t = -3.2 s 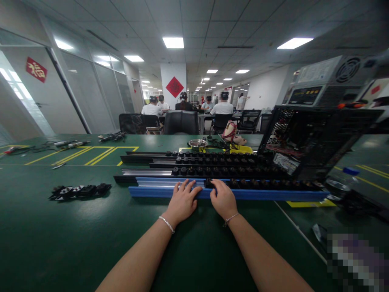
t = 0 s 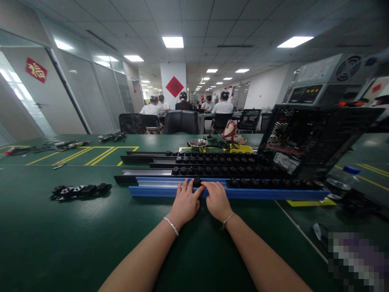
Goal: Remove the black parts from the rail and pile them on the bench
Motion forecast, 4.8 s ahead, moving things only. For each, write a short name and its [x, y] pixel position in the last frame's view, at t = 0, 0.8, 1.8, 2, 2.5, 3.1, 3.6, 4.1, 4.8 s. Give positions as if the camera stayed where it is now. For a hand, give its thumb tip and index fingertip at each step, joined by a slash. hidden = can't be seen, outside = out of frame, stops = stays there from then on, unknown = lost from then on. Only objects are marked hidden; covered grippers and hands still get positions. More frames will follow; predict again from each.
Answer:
small black plastic part: [197, 182] [194, 182] [191, 182] [190, 182] [188, 181] [185, 181] [182, 181] [180, 181] [176, 180]
left hand: [197, 201]/[203, 186] [197, 198]/[201, 186] [194, 196]/[197, 185] [195, 196]/[198, 183] [194, 195]/[195, 182] [196, 191]/[191, 181] [192, 189]/[189, 180] [189, 187]/[186, 180] [184, 185]/[182, 181]

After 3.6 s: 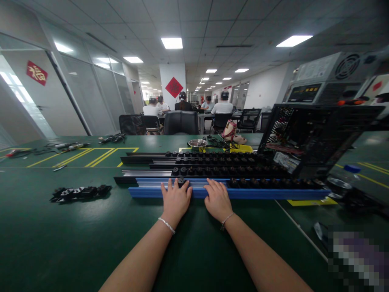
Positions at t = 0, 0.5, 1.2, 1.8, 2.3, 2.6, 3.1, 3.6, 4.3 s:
small black plastic part: [182, 182] [179, 181] [175, 181] [172, 181] [171, 181] [169, 181] [165, 181] [161, 180] [153, 181]
left hand: [192, 189]/[188, 181] [188, 187]/[185, 181] [183, 186]/[181, 181] [180, 186]/[179, 181] [178, 185]/[177, 181] [176, 185]/[176, 182] [171, 185]/[172, 182] [166, 184]/[167, 182] [159, 183]/[160, 183]

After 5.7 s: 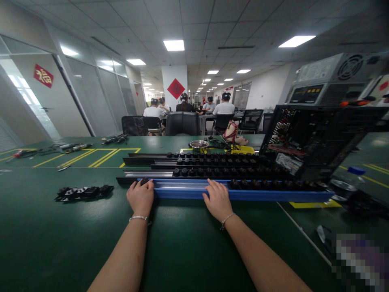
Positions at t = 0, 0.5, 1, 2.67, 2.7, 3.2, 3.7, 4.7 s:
small black plastic part: [145, 182] [142, 182] [141, 182] [126, 181] [123, 181] hidden hidden hidden
left hand: [149, 182]/[150, 182] [147, 182]/[150, 181] [146, 182]/[148, 182] [130, 181]/[130, 182] [130, 181]/[130, 182] unknown
right hand: [204, 193]/[205, 191] [204, 193]/[205, 190] [205, 193]/[204, 191] [205, 194]/[205, 192] [205, 194]/[205, 192] [204, 194]/[204, 192] [206, 193]/[204, 187] [229, 185]/[227, 180]

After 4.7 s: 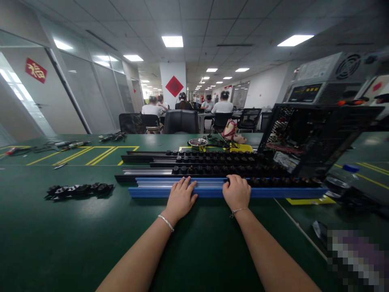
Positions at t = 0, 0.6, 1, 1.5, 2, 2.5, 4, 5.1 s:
small black plastic part: [231, 181] [227, 181] [226, 182] [223, 181] [222, 181] [219, 181] [212, 182] [207, 182]
right hand: [229, 182]/[227, 177] [226, 183]/[223, 178] [225, 182]/[222, 178] [222, 183]/[220, 176] [222, 184]/[220, 176] [221, 184]/[219, 176] [216, 184]/[216, 182] [217, 187]/[211, 181]

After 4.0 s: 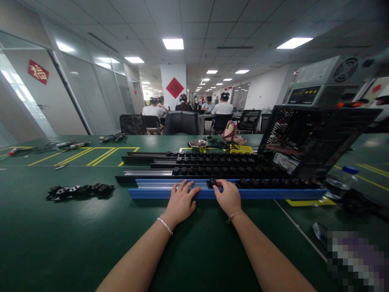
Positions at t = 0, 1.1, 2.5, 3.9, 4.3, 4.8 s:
small black plastic part: [211, 183] [207, 183] [201, 182] [195, 183] [193, 183] [191, 183]
left hand: [194, 202]/[200, 189] [196, 205]/[205, 189] [198, 205]/[204, 188] [204, 198]/[201, 183] stops
right hand: [216, 186]/[216, 183] [216, 188]/[211, 182] [207, 188]/[204, 183] [206, 190]/[202, 188] [208, 191]/[206, 186] [207, 194]/[207, 190]

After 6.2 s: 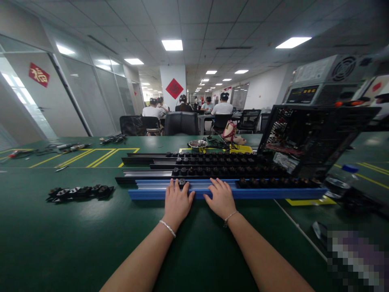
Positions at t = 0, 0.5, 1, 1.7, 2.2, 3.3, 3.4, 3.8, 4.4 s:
small black plastic part: [182, 182] [180, 182] [179, 182] [176, 182] [172, 182] [166, 183] [165, 183] [162, 183] [157, 182]
left hand: [193, 192]/[188, 183] [192, 192]/[186, 182] [191, 191]/[185, 181] [187, 190]/[182, 181] [183, 189]/[178, 181] [173, 186]/[172, 182] [172, 186]/[172, 182] [169, 186]/[170, 182] [162, 184]/[163, 182]

